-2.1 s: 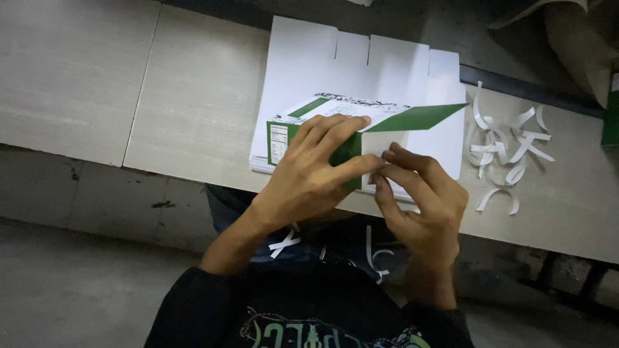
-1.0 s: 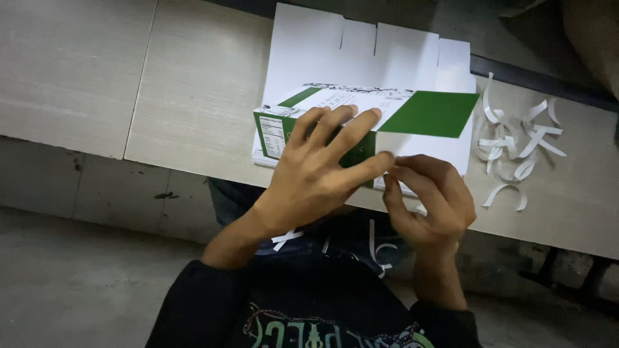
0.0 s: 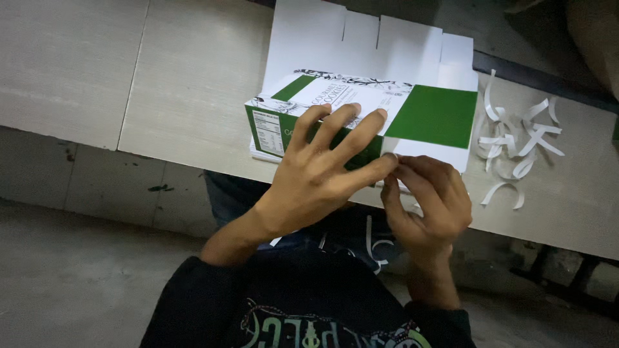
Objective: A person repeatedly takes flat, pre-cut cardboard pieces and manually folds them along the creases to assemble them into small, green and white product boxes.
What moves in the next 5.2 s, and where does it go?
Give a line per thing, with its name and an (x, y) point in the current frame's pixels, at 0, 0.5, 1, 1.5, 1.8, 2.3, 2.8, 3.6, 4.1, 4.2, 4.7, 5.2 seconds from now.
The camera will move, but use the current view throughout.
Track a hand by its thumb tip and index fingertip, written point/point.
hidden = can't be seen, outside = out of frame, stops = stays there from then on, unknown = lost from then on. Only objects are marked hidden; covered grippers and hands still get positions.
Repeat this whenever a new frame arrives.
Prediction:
green and white cardboard box: (346, 121) (345, 122) (419, 169) (420, 163) (420, 163) (416, 162) (413, 162) (407, 161) (416, 157) (413, 152) (480, 19) hidden
left hand: (381, 156)/(391, 158) (376, 149)/(390, 153) (384, 206)/(391, 178) (379, 165)/(368, 134) (383, 163)/(369, 135) (377, 157)/(369, 130) (372, 148)/(380, 131) (380, 195)/(396, 157) (383, 188)/(394, 186) (376, 177)/(388, 180) (357, 183)/(361, 117) (336, 174)/(353, 158)
right hand: (395, 175)/(395, 173) (396, 164)/(401, 167) (491, 208)/(507, 142) (451, 189)/(470, 142) (445, 190)/(469, 140) (446, 184)/(473, 161) (407, 208)/(460, 178) (403, 198)/(415, 177) (445, 206)/(457, 195) (467, 185)/(471, 188) (432, 117)/(499, 85) outside

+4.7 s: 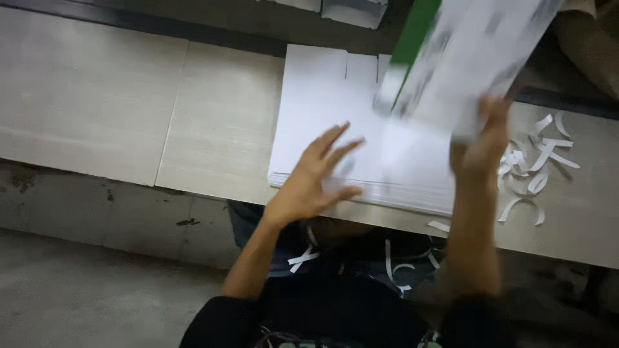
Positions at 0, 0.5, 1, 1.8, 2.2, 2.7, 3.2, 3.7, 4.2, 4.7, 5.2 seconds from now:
green and white cardboard box: (375, 124) (375, 124) (374, 124) (379, 120) (385, 121) (387, 119) (390, 123) (371, 121) (375, 128) (356, 131) (383, 130)
left hand: (365, 205)/(363, 145) (349, 199)/(363, 183) (346, 174)/(356, 170) (349, 165)/(347, 117) (353, 160)/(343, 122) (357, 182)/(360, 166) (359, 183)/(357, 179) (363, 177)/(363, 148) (366, 181)/(372, 145) (344, 194)/(337, 201) (377, 190)/(383, 150)
right hand: (433, 140)/(493, 107) outside (401, 189)/(403, 184) (388, 169)/(397, 138) (302, 197)/(322, 142) (458, 193)/(472, 143) (437, 194)/(450, 172) (398, 186)/(435, 148) (466, 179)/(458, 174) (366, 194)/(370, 136) (423, 170)/(399, 164)

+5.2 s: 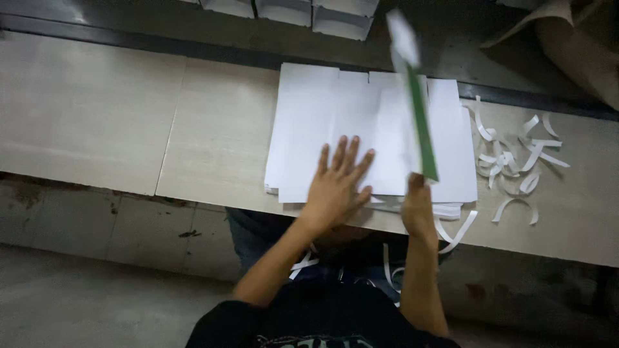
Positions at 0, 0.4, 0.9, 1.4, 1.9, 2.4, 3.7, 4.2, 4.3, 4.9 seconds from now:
green and white cardboard box: (372, 135) (334, 137) (329, 139) (375, 88) (296, 117) (317, 132) (392, 152) (347, 195) (350, 194) (351, 204)
left hand: (371, 195)/(376, 156) (337, 210)/(335, 207) (307, 198)/(323, 159) (322, 170)/(299, 140) (359, 200)/(345, 181) (367, 197)/(352, 187) (216, 131)/(250, 139) (342, 135)/(332, 135) (335, 139)/(328, 133) (348, 145)/(340, 153)
right hand: (416, 174)/(394, 170) (352, 195)/(366, 141) (352, 199)/(366, 157) (331, 227)/(339, 207) (368, 207)/(377, 201) (376, 201)/(382, 202) (480, 221)/(498, 227) (375, 172)/(393, 126) (370, 167)/(386, 124) (351, 177)/(358, 144)

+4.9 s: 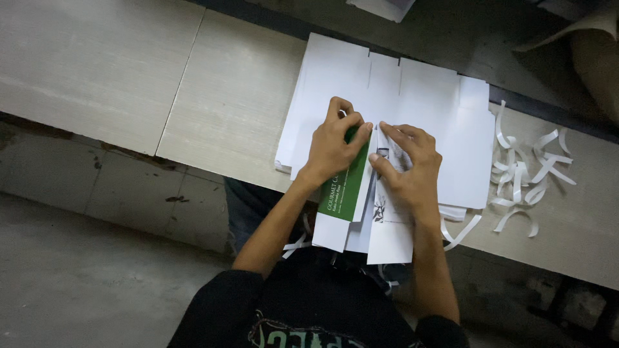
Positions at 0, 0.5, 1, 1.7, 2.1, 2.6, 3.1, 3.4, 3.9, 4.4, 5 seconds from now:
green and white cardboard box: (366, 191) (362, 194) (362, 193) (365, 189) (370, 180) (370, 180) (376, 179) (381, 179) (384, 203) (342, 205) (432, 156)
left hand: (372, 130)/(361, 138) (370, 132)/(361, 139) (368, 130)/(359, 136) (370, 131)/(362, 136) (357, 141)/(365, 118) (358, 152)/(367, 124) (354, 150)/(368, 121) (351, 139)/(363, 122) (401, 192)/(376, 144) (339, 155)/(335, 120) (388, 188)/(385, 134)
right hand: (370, 164)/(382, 131) (365, 167)/(377, 137) (362, 162)/(375, 136) (375, 131)/(371, 138) (391, 150)/(385, 128) (375, 149)/(372, 127) (344, 251)/(336, 220) (414, 224)/(437, 183) (378, 206)/(413, 158) (389, 209)/(433, 178) (394, 194)/(434, 184)

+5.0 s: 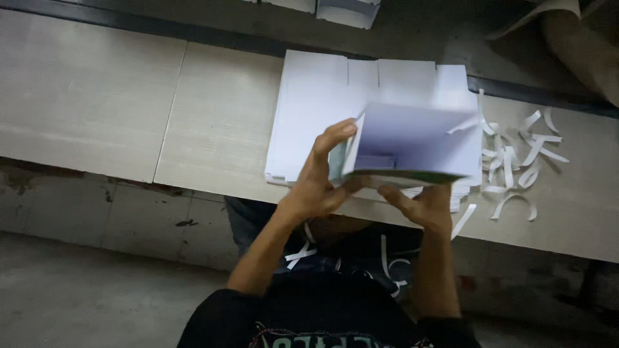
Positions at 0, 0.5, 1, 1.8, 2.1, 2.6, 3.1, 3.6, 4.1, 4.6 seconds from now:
green and white cardboard box: (406, 150) (403, 146) (394, 138) (396, 155) (396, 150) (395, 156) (360, 147) (354, 140) (370, 156) (398, 158)
left hand: (366, 186)/(351, 134) (380, 174)/(360, 137) (371, 180)/(364, 160) (371, 195)/(372, 167) (373, 192)/(375, 171) (371, 192)/(382, 165) (366, 171)/(386, 160) (359, 161)/(383, 156) (366, 189)/(375, 167) (375, 201)/(374, 168)
right hand: (380, 192)/(416, 178) (397, 184)/(397, 174) (387, 221)/(472, 197) (420, 170)/(420, 164) (415, 192)/(411, 164) (405, 184)/(410, 179) (385, 181)/(388, 173) (391, 173)/(387, 170) (507, 161)/(505, 157) (425, 177)/(441, 134)

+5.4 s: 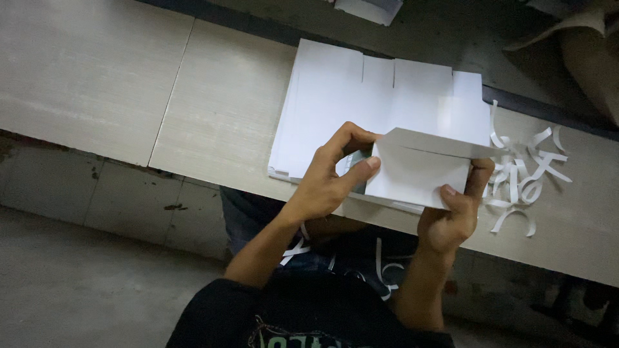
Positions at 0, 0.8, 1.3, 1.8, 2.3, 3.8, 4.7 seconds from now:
green and white cardboard box: (416, 172) (413, 175) (412, 177) (408, 174) (400, 172) (409, 162) hidden
left hand: (380, 167)/(382, 147) (375, 165)/(378, 151) (378, 162)/(381, 152) (367, 159)/(383, 146) (374, 201)/(388, 153) (370, 182)/(385, 177) (364, 195)/(367, 142)
right hand: (446, 189)/(470, 151) (446, 203)/(470, 167) (450, 193)/(477, 186) (408, 210)/(422, 177) (408, 209)/(410, 181) (460, 201)/(466, 190) outside

